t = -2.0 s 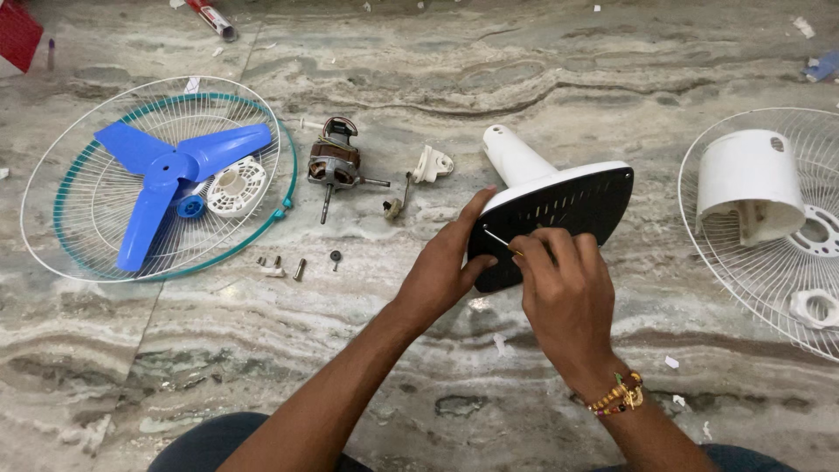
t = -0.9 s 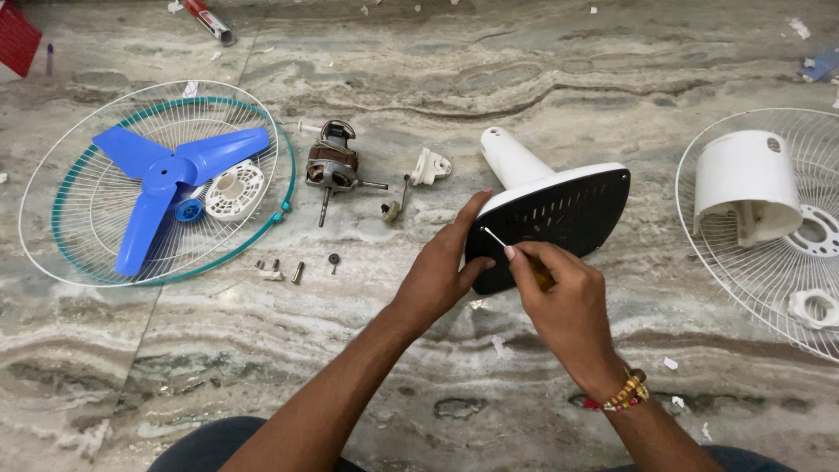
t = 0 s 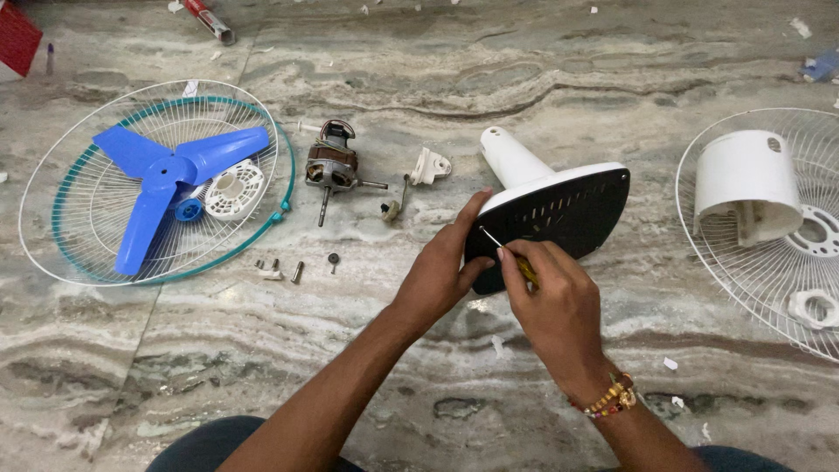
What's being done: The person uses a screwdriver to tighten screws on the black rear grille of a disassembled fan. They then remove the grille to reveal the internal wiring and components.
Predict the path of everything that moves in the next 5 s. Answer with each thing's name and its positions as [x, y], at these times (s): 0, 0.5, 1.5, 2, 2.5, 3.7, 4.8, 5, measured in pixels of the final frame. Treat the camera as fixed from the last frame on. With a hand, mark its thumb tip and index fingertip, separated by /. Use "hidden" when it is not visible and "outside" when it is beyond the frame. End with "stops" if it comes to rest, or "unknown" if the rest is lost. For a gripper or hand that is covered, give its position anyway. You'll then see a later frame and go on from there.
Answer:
yellow-handled screwdriver: [516, 260] [494, 242] [511, 259] [496, 242] [508, 242] [555, 358] stops
left hand: [496, 267]/[486, 190] [490, 266]/[479, 188] [492, 262]/[483, 185] [490, 266]/[484, 191] [495, 270]/[490, 189] [494, 276]/[488, 197] [479, 271]/[480, 197] [480, 272]/[480, 199]
right hand: [503, 258]/[510, 247] [508, 261]/[500, 242] [497, 253]/[502, 247] [499, 253]/[504, 246] [529, 263]/[518, 238] [545, 278]/[555, 276] [482, 239]/[483, 238] [476, 242]/[480, 238]

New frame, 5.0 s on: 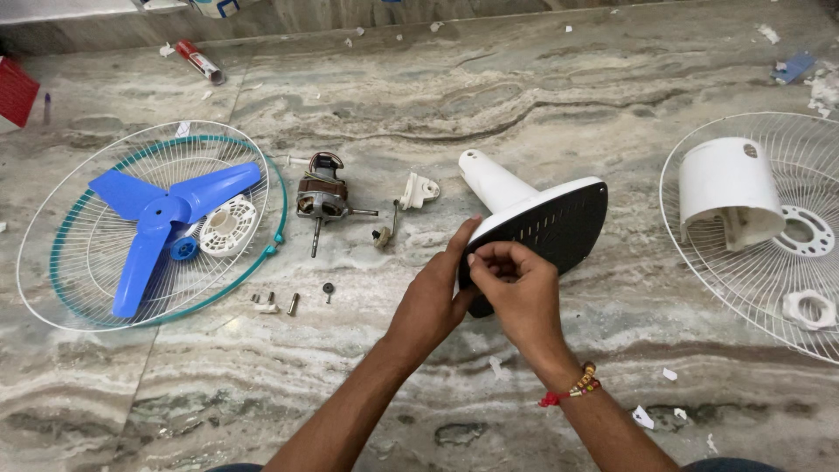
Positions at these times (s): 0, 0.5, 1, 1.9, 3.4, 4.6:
white fan base with black bottom plate: [532, 235] [530, 234] [534, 242] [533, 255] stops
small silver screw: [471, 257] [488, 254] [518, 268] [525, 309] hidden hidden
left hand: [477, 291]/[472, 219] [485, 290]/[469, 214] [493, 295]/[470, 215] [502, 307]/[502, 295] [328, 299]/[324, 291] [331, 298]/[327, 292]
right hand: [471, 262]/[475, 257] [497, 260]/[495, 253] [530, 269]/[524, 273] [541, 301]/[528, 309] [507, 301]/[496, 309] [503, 301]/[492, 310]

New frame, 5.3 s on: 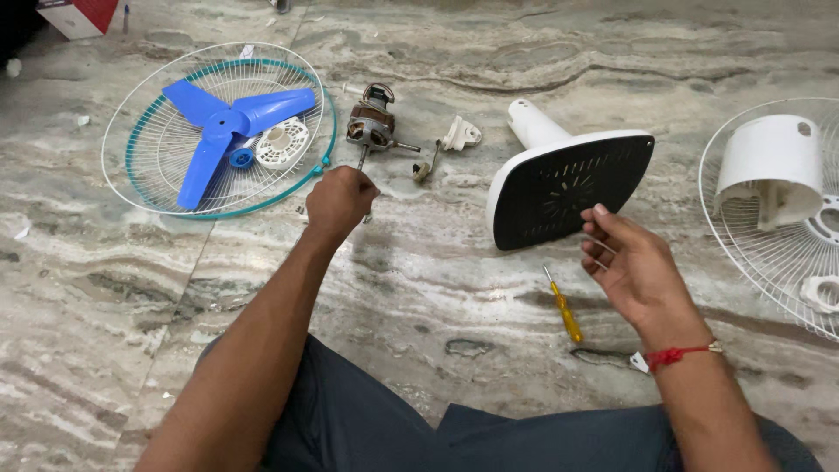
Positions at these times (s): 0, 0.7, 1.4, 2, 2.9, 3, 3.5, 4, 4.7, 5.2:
white fan base with black bottom plate: [569, 182] [569, 182] [569, 182] [569, 182] [589, 186] [590, 186] [583, 185] [563, 177] [568, 205] [552, 199]
yellow-handled screwdriver: [564, 307] [564, 307] [564, 307] [564, 307] [579, 297] [589, 291] [658, 224] [711, 213] [644, 213] [630, 196]
left hand: [376, 194]/[371, 190] [370, 220]/[377, 215] [373, 213]/[375, 214] [377, 211]/[379, 206] [535, 227]/[503, 160] [538, 223]/[505, 156] [537, 198]/[530, 146] [494, 213]/[483, 173] [516, 270]/[475, 199] [507, 216]/[486, 142]
right hand: [601, 212]/[590, 218] [613, 232]/[608, 236] [596, 225]/[591, 230] [606, 223]/[602, 225] [588, 318]/[597, 309] [597, 314]/[605, 305] [651, 233]/[643, 227] [667, 236]/[659, 220] [610, 215]/[670, 165] [598, 207]/[646, 152]

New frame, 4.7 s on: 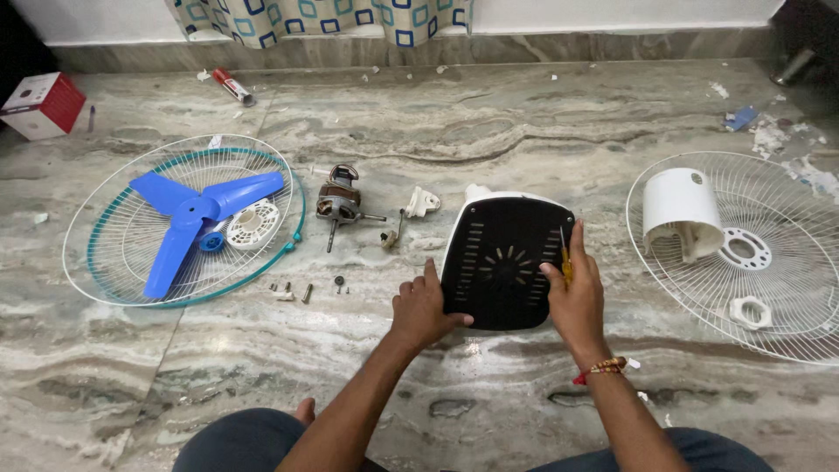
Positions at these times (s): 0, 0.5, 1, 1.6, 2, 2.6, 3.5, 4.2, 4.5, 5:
white fan base with black bottom plate: [506, 260] [493, 260] [500, 252] [512, 246] stops
yellow-handled screwdriver: [566, 262] [552, 250] [550, 230] [525, 220] [513, 244] [504, 240] [494, 252] [486, 240] [488, 241] [503, 243]
left hand: [471, 321]/[427, 259] [455, 274]/[430, 211] [469, 249]/[456, 192] [487, 250]/[471, 190] [485, 256]/[468, 192] [490, 256]/[470, 192] [487, 260]/[464, 200] [490, 256]/[468, 199] [488, 259]/[470, 197] [485, 245]/[476, 193]
right hand: [542, 265]/[582, 220] [531, 259]/[561, 211] [550, 238]/[562, 231] [519, 222]/[524, 212] [507, 253]/[511, 236] [497, 246]/[504, 233] [500, 248]/[475, 260] [498, 245]/[477, 253] [485, 248]/[487, 239] [498, 257]/[505, 243]

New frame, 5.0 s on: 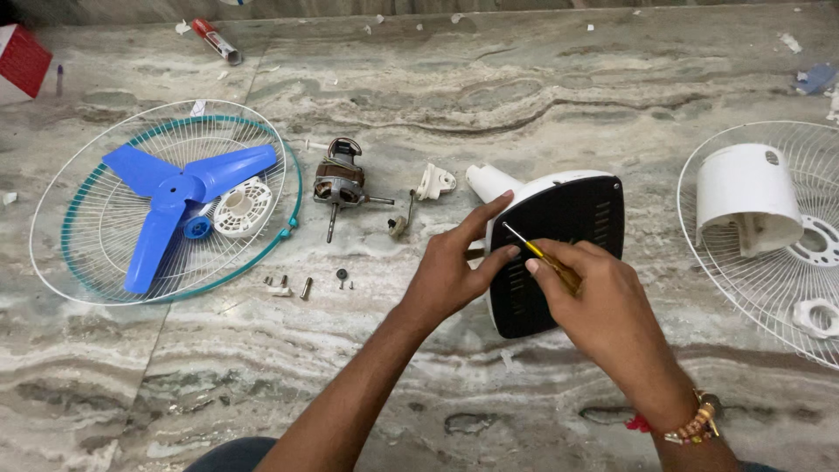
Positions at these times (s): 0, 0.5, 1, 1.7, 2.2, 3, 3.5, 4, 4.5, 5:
yellow-handled screwdriver: [544, 258] [533, 249] [527, 249] [535, 261] [549, 259] [539, 262] [530, 246] [526, 251] [530, 250] [534, 253]
right hand: [534, 270]/[541, 249] [542, 257]/[528, 258] [526, 263]/[531, 243] [537, 281]/[534, 252] [541, 266]/[545, 251] [528, 266]/[535, 255] [549, 272]/[532, 238] [534, 260]/[525, 264] [538, 252]/[520, 264] [533, 268]/[534, 244]

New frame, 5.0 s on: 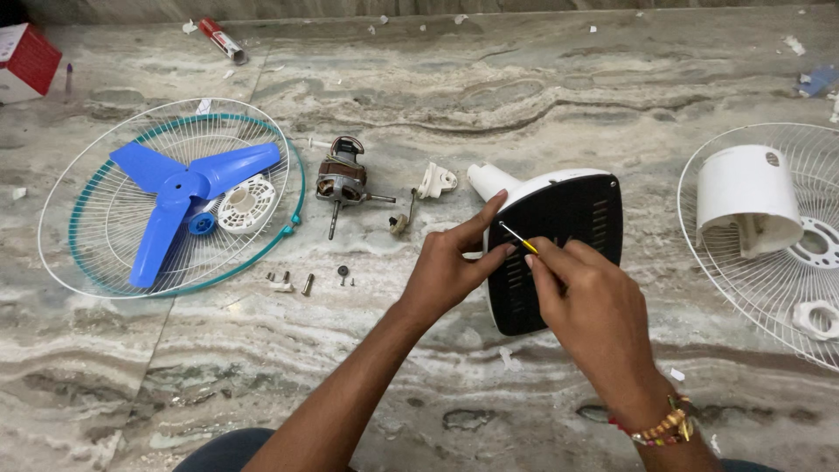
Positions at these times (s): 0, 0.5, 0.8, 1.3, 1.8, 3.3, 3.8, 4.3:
right hand: [533, 266]/[534, 242] [540, 251]/[532, 262] [536, 251]/[526, 269] [545, 246]/[518, 268] [520, 257]/[526, 246] [523, 250]/[523, 252] [524, 258]/[533, 241] [535, 250]/[523, 267]

